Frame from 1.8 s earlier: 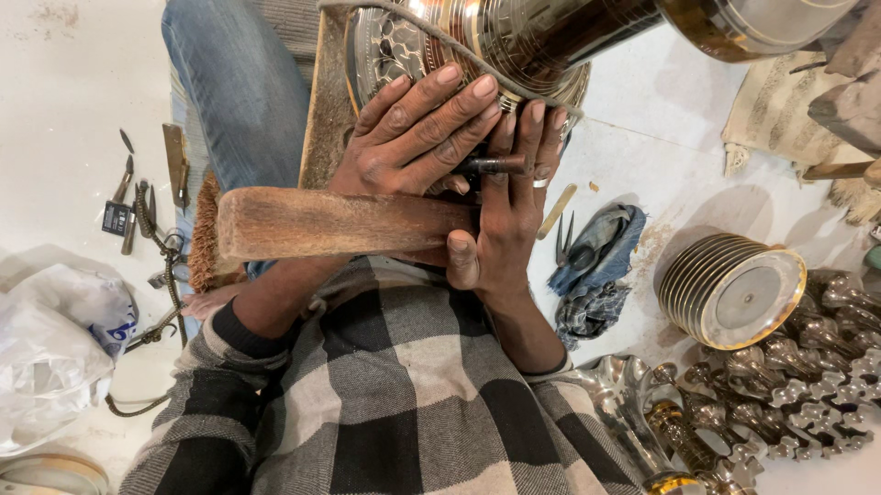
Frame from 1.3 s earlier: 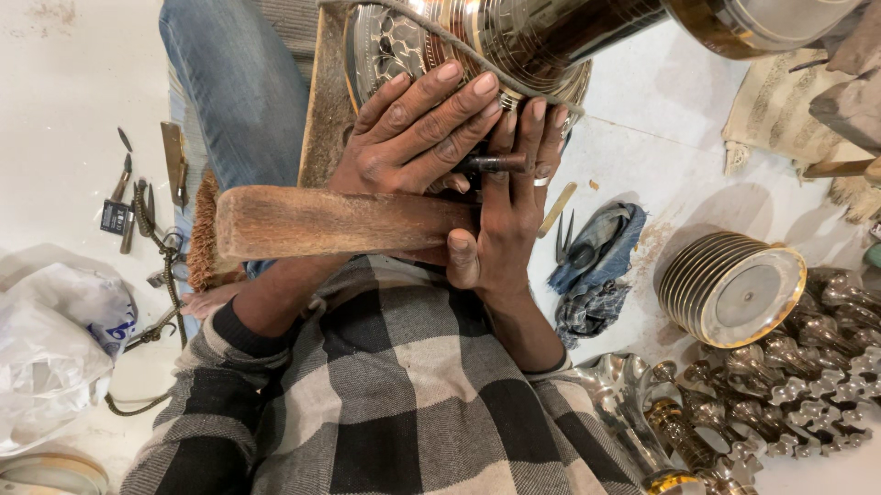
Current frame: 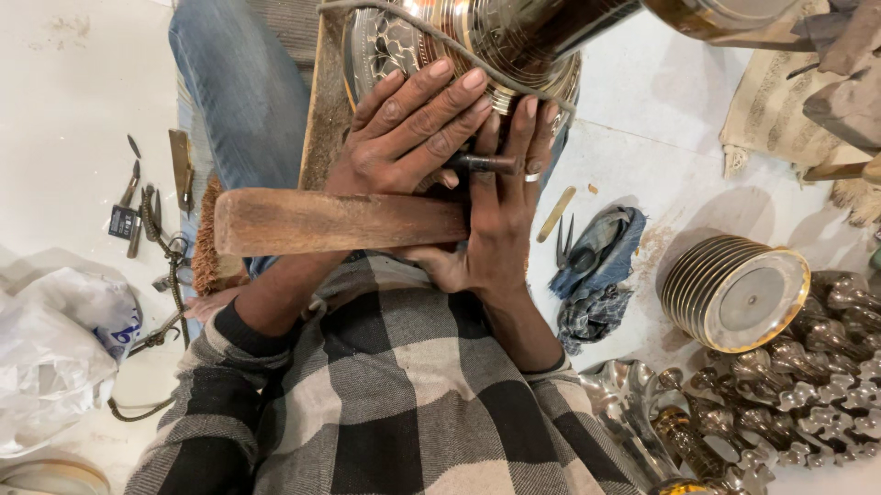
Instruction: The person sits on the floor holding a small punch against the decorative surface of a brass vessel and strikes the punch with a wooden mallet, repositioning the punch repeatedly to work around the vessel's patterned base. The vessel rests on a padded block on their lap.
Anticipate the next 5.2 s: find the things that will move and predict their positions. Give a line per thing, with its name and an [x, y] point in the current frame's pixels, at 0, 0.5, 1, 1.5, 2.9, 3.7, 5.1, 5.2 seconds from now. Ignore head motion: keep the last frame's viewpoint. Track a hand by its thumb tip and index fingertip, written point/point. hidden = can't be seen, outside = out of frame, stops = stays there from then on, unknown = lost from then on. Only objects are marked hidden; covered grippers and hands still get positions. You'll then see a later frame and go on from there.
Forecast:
wooden mallet stick: [344, 223] [410, 311] [645, 220] [552, 227] [574, 250] [575, 245] [564, 256] [571, 277]
small dark metal punch: [482, 162] [411, 86] [563, 105] [552, 138] [535, 198] [531, 201] [515, 201] [511, 199]
engraved brass vase: [489, 33] [486, 63] [502, 27] stops
left hand: [480, 176]/[497, 103] [397, 125]/[418, 76] [514, 115]/[554, 81] [474, 110]/[562, 107] [483, 186]/[543, 172] [505, 165]/[560, 185] [483, 143]/[522, 172] [469, 145]/[516, 171]
right hand: [403, 241]/[491, 111] [436, 216]/[455, 209] [531, 287]/[562, 242] [501, 249]/[516, 245] [521, 241]/[528, 247] [522, 231]/[532, 242] [509, 226]/[519, 235] [519, 227]/[535, 232]

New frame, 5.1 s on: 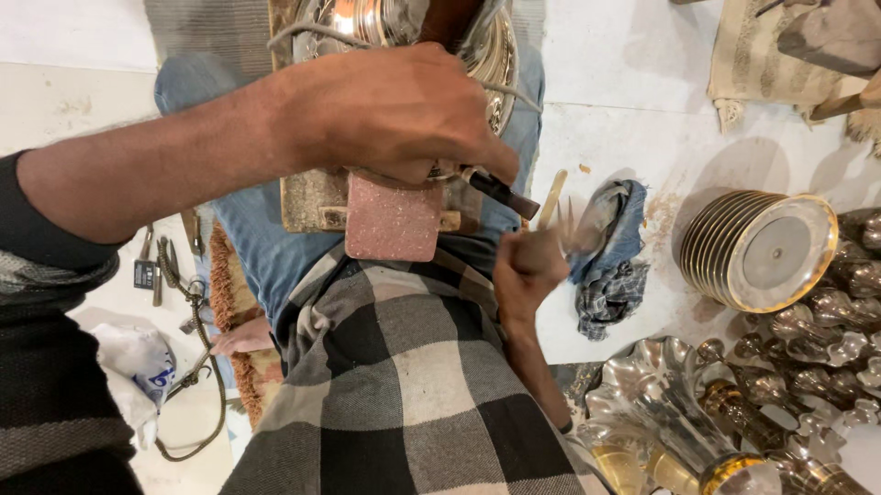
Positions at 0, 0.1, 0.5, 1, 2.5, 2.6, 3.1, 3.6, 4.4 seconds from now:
wooden mallet stick: [567, 239] [576, 259] [540, 206] [534, 178] [590, 77] [513, 93] [607, 82] [536, 90] [628, 154]
small dark metal punch: [498, 191] [495, 190] [494, 173] [442, 113] [478, 116] [441, 121] [483, 121] [471, 126] [510, 149]
left hand: [456, 141]/[501, 162] [444, 145]/[495, 162] [417, 130]/[483, 151] [376, 104]/[421, 97] [411, 116]/[470, 88] [405, 117]/[475, 91] [426, 134]/[473, 99] [441, 130]/[484, 103] [430, 110]/[516, 118]
right hand: [507, 219]/[519, 226] [515, 218]/[533, 220] [496, 233]/[507, 238] [497, 231]/[514, 218] [553, 137]/[584, 128] [572, 153]/[588, 121] [557, 143]/[583, 133] [576, 155]/[596, 138] [537, 195]/[550, 198]

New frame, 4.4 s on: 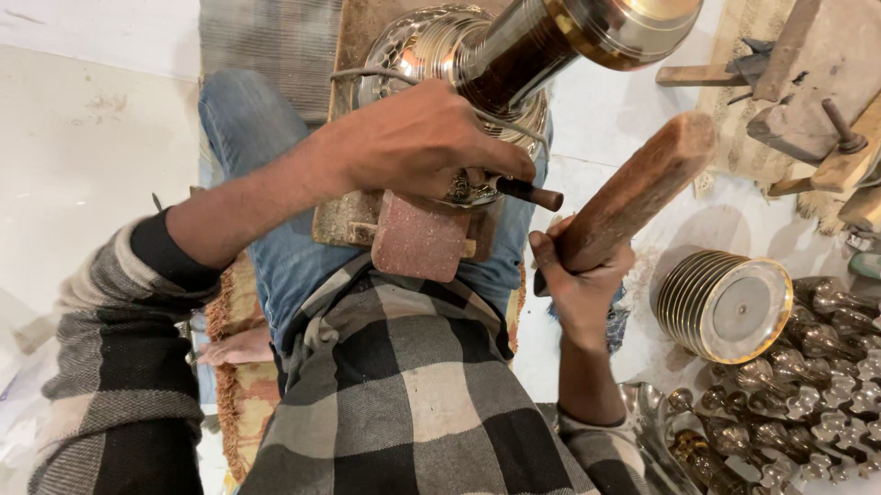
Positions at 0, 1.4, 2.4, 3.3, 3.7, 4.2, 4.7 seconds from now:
wooden mallet stick: [622, 206] [552, 182] [500, 136] [488, 142] [492, 136] [538, 150] [577, 151]
small dark metal punch: [520, 190] [442, 149] hidden hidden hidden [466, 148] [505, 151]
left hand: [451, 148]/[528, 163] [407, 144]/[446, 124] [398, 155]/[429, 144] [412, 149]/[446, 133] [415, 137]/[452, 126] [418, 154]/[470, 127] [455, 138]/[509, 134]
right hand: [538, 235]/[550, 238] [538, 239]/[559, 212] [584, 203]/[594, 163] [568, 195]/[574, 162] [567, 193]/[574, 156] [554, 207]/[573, 185] [573, 209]/[592, 192]

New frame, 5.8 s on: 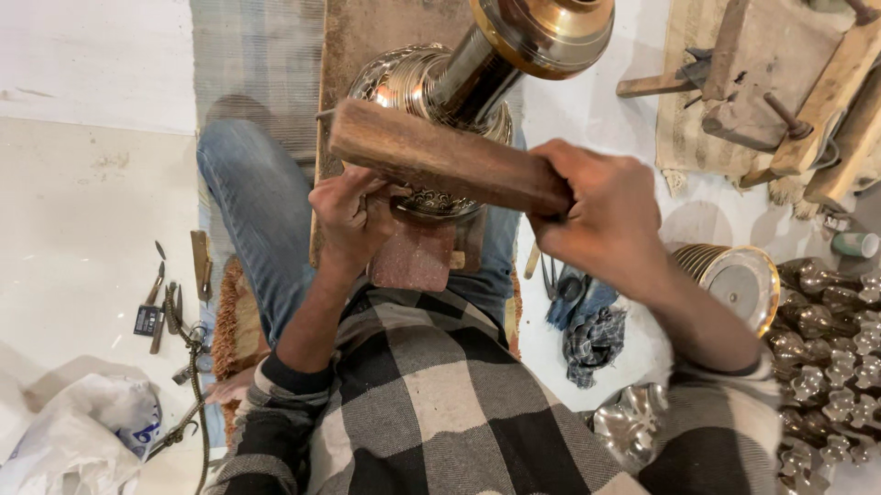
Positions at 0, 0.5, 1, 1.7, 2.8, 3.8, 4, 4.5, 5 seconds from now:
wooden mallet stick: [475, 168] [531, 173] [487, 173] [499, 183] [598, 166] [505, 182] [619, 208] [521, 234] [615, 270]
small dark metal punch: hidden hidden hidden hidden [438, 169] [419, 165] [415, 164] [484, 217] [479, 214]
left hand: [374, 170]/[392, 144] [376, 174]/[396, 171] [375, 184]/[392, 178] [378, 178]/[399, 176] [407, 157]/[450, 145] [399, 149]/[421, 132] [424, 176]/[427, 143] [433, 201]/[484, 196] [418, 191]/[477, 195]
right hand: [539, 214]/[530, 169] [583, 182]/[600, 176] [552, 213]/[569, 187] [560, 197]/[566, 181] [562, 215]/[578, 208] [564, 223]/[564, 206] [514, 225]/[527, 225] [492, 260]/[502, 262] [551, 264]/[560, 267]

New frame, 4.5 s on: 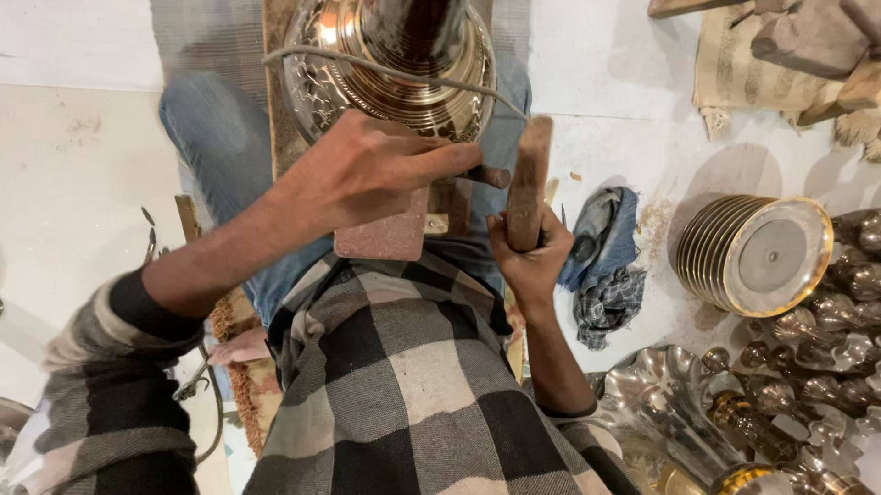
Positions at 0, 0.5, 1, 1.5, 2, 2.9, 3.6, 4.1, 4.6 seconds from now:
wooden mallet stick: [527, 190] [631, 230] [544, 189] [630, 197] [592, 188] [538, 192] [527, 187] [651, 192] [554, 167]
small dark metal punch: [479, 173] [473, 170] [468, 164] [454, 163] [460, 166] [458, 170] [447, 159] [461, 157] [444, 149]
left hand: [423, 157]/[477, 149] [406, 146]/[470, 148] [414, 144]/[464, 146] [403, 147]/[444, 139] [415, 158]/[448, 143] [420, 156]/[450, 150] [430, 160]/[453, 140] [405, 142]/[456, 132] [379, 143]/[434, 127]
right hand: [495, 219]/[507, 220] [558, 224]/[568, 227] [556, 230]/[563, 225] [544, 208]/[562, 207] [560, 202]/[574, 214] [562, 225]/[576, 224] [546, 220]/[552, 225] [547, 201]/[567, 204] [572, 211]/[596, 185]

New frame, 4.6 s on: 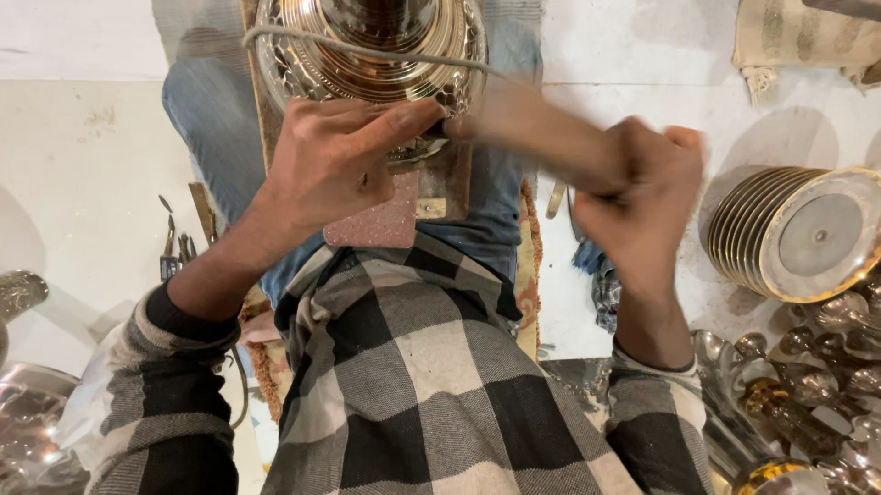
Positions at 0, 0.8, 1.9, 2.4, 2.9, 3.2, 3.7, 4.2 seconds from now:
wooden mallet stick: [564, 144] [543, 143] [534, 144] [595, 149] [531, 132] [661, 144] [590, 196] [522, 144]
small dark metal punch: [446, 128] [434, 131] hidden [431, 135] [434, 137] [436, 138] [364, 65] [445, 144]
left hand: [379, 124]/[434, 105] [367, 123]/[420, 109] [356, 138]/[405, 105] [367, 130]/[417, 109] [371, 127]/[416, 112] [366, 133]/[423, 115] [375, 106]/[378, 80] [379, 122]/[442, 117]
right hand: [584, 192]/[609, 163] [573, 190]/[594, 176] [570, 183]/[590, 153] [564, 164]/[595, 174] [580, 178]/[593, 155] [557, 166]/[572, 164] [462, 148]/[499, 143] [493, 205]/[513, 200]

